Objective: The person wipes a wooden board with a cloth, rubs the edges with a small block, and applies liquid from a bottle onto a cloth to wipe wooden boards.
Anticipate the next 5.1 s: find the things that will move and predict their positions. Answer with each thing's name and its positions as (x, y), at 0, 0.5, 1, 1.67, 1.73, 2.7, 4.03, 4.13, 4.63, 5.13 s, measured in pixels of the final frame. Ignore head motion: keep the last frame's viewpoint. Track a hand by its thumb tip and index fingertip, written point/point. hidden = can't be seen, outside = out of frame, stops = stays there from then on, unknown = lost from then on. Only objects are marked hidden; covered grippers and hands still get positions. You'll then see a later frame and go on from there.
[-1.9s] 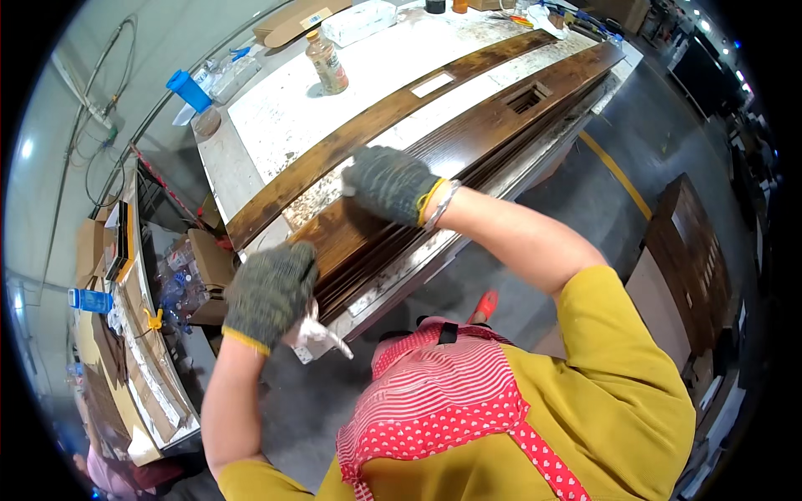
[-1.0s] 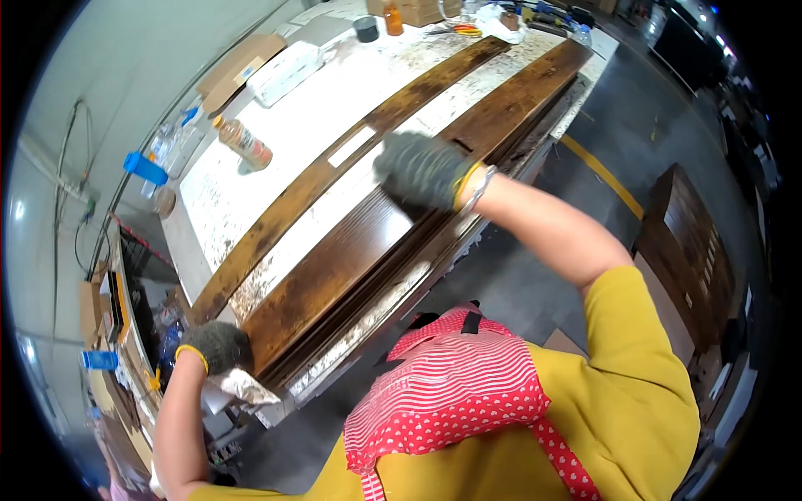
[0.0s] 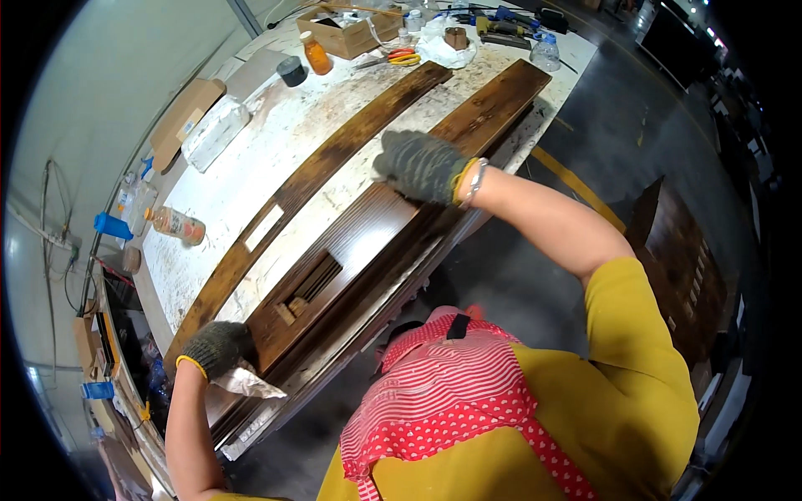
stained white cloth: (248, 382) (354, 285) (372, 262) (366, 272) (363, 274) (509, 49) (465, 108) (529, 100) (485, 108) (331, 264)
small sanding block: (377, 174) hidden hidden (490, 76) (498, 70) (476, 113) (478, 41) (472, 50) (470, 55) (478, 51)
left hand: (247, 360)/(249, 358) (358, 247)/(352, 231) (397, 219)/(387, 223) (381, 231)/(372, 233) (374, 234)/(369, 236) (493, 16)/(486, 16) (454, 119)/(448, 82) (522, 112)/(512, 101) (493, 136)/(480, 119) (337, 292)/(319, 292)
right hand: (387, 174)/(390, 166) (416, 131)/(419, 120) (485, 86)/(490, 84) (507, 64)/(509, 64) (506, 71)/(506, 69) (489, 123)/(472, 117) (493, 58)/(482, 34) (484, 65)/(473, 41) (484, 63)/(472, 49) (491, 54)/(480, 46)

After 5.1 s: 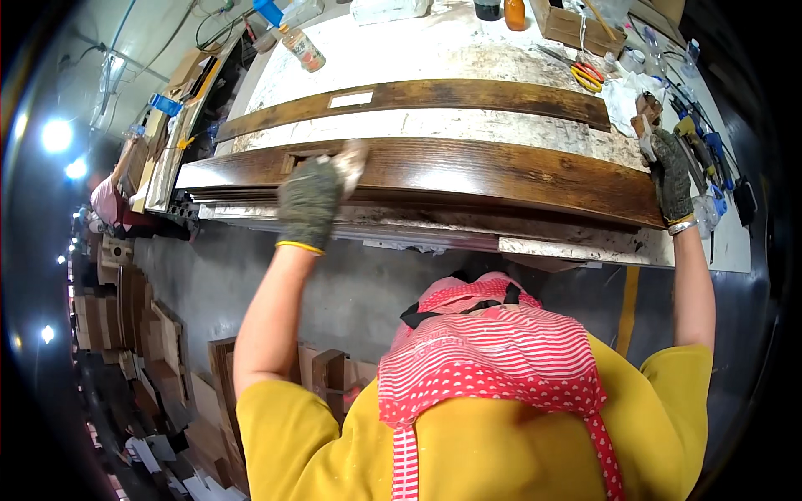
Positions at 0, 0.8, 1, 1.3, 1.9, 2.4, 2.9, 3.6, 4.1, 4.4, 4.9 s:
stained white cloth: (348, 163) (549, 191) (429, 158) (336, 151) (270, 158) (281, 155) (200, 174) (219, 167) (186, 159) (248, 155) (236, 152)
small sanding block: (644, 138) (644, 135) (634, 127) (584, 124) (602, 135) (483, 110) (544, 121) (544, 121) (539, 127) (541, 127) (568, 134)
left hand: (332, 182)/(323, 171) (521, 210)/(531, 193) (428, 169)/(418, 164) (339, 179)/(333, 174) (270, 176)/(267, 176) (276, 179)/(272, 171) (201, 189)/(198, 188) (220, 181)/(218, 182) (185, 172)/(182, 166) (248, 151)/(246, 146) (231, 153)/(232, 149)
right hand: (653, 152)/(650, 135) (654, 157)/(652, 132) (644, 153)/(642, 127) (597, 129)/(592, 116) (613, 150)/(615, 132) (491, 123)/(504, 103) (549, 144)/(554, 117) (553, 145)/(554, 119) (540, 150)/(549, 127) (549, 151)/(547, 122) (575, 158)/(577, 132)

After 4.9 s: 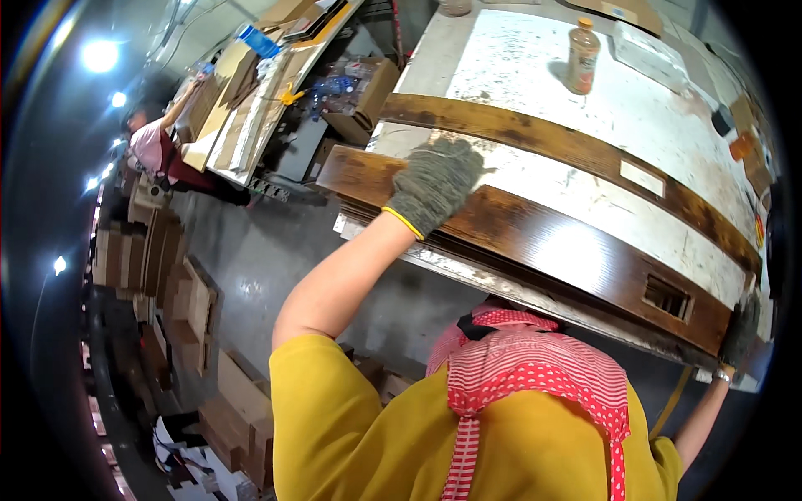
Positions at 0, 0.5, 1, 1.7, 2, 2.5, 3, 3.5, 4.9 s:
stained white cloth: (480, 175) (311, 124) (374, 137) (307, 169) (276, 184) (360, 170) (564, 154) (608, 189) (630, 313)
small sanding block: (747, 291) (747, 287) (749, 295) (749, 288) (747, 289) (748, 290) (740, 295) (748, 282) (764, 290)
long mottled brown slotted board: (634, 174) (634, 174) (634, 174) (634, 174) (634, 174) (634, 174) (634, 174) (635, 175) (692, 304)
left hand: (472, 173)/(466, 163) (302, 125)/(299, 124) (344, 135)/(344, 132) (299, 173)/(294, 173) (269, 186)/(263, 188) (355, 173)/(353, 165) (567, 144)/(572, 129) (616, 192)/(615, 178) (634, 308)/(648, 283)
right hand: (743, 310)/(752, 295) (742, 306)/(753, 290) (745, 312)/(755, 297) (742, 311)/(752, 293) (744, 304)/(753, 286) (745, 309)/(753, 293) (729, 310)/(743, 298) (749, 292)/(745, 284) (761, 308)/(758, 293)

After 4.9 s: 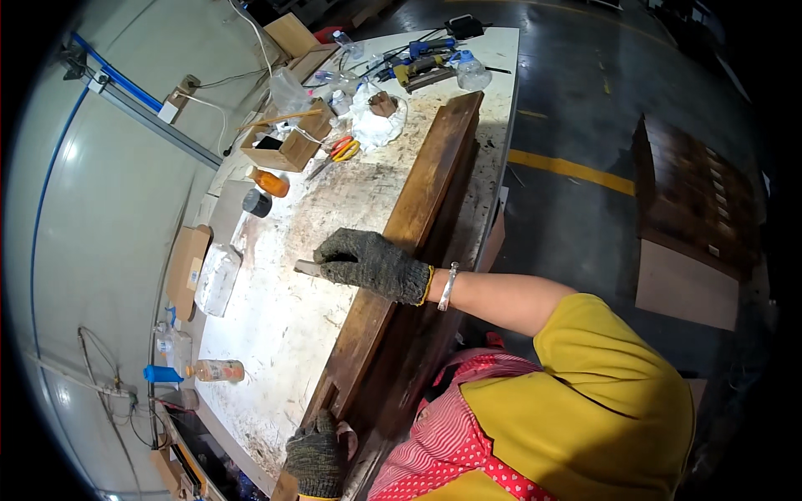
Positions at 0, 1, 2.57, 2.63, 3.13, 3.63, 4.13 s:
stained white cloth: (346, 438) (327, 463) (380, 285) (379, 285) (381, 279) (280, 442) (305, 482)
small sanding block: (309, 268) (389, 187) (487, 99) (485, 105) (480, 121) (473, 142) (432, 231)
long mottled brown slotted board: (336, 382) (337, 394) (372, 305) (371, 306) (365, 303) (332, 398) (332, 398)
left hand: (341, 436)/(325, 420) (329, 453)/(294, 428) (396, 281)/(359, 265) (395, 283)/(358, 266) (396, 278)/(360, 260) (256, 413)/(252, 406) (281, 461)/(278, 461)
right hand: (324, 273)/(323, 263) (413, 182)/(391, 196) (493, 111)/(482, 92) (492, 117)/(481, 96) (484, 137)/(477, 115) (471, 167)/(465, 141) (437, 245)/(426, 232)

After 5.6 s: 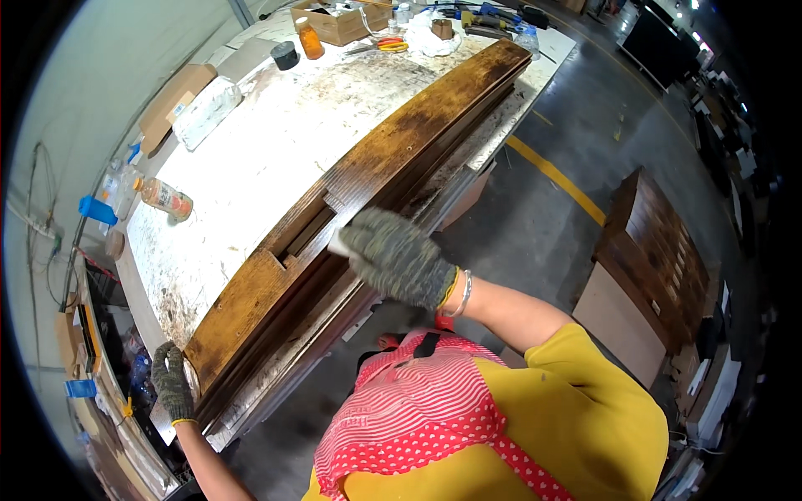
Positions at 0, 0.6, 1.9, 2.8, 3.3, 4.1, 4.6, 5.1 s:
stained white cloth: (190, 376) (191, 375) (184, 392) (165, 430) (160, 431) (193, 435) (191, 442) (189, 449)
small sanding block: (340, 243) (298, 290) (247, 340) (199, 402) (162, 451) (154, 425) (149, 409) (159, 396)
left hand: (174, 351)/(172, 348) (173, 350)/(170, 346) (181, 377)/(172, 361) (167, 429)/(157, 406) (164, 429)/(152, 411) (210, 445)/(200, 424) stops
right hand: (362, 248)/(351, 223) (328, 290)/(315, 270) (262, 348)/(248, 335) (209, 411)/(194, 401) (172, 451)/(166, 445) (154, 405)/(151, 406) (151, 408)/(145, 402) (163, 398)/(160, 392)

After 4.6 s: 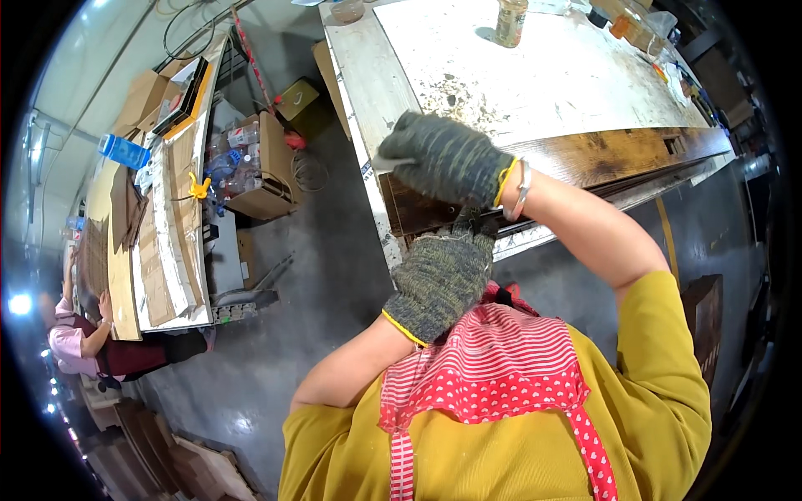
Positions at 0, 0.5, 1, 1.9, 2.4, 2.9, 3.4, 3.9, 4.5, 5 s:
stained white cloth: (441, 247) (446, 256) (452, 265) (697, 122) (681, 82) (679, 77) (667, 89) (670, 85) (668, 86) (676, 95)
small sanding block: (388, 163) (429, 157) (635, 131) (714, 259) (733, 212) (728, 144) (704, 124) (690, 93) stops
left hand: (480, 259)/(483, 229) (480, 260)/(481, 229) (467, 239)/(471, 220) (711, 114)/(706, 111) (693, 80)/(690, 75) (686, 74)/(681, 70) (674, 83)/(669, 83) (670, 78)/(670, 75) (669, 77)/(669, 78) (675, 79)/(675, 82)
right hand: (402, 163)/(386, 150) (444, 161)/(438, 153) (650, 134)/(639, 126) (720, 268)/(712, 256) (740, 219)/(731, 210) (727, 150)/(726, 146) (706, 126)/(701, 121) (690, 95)/(689, 91) stops

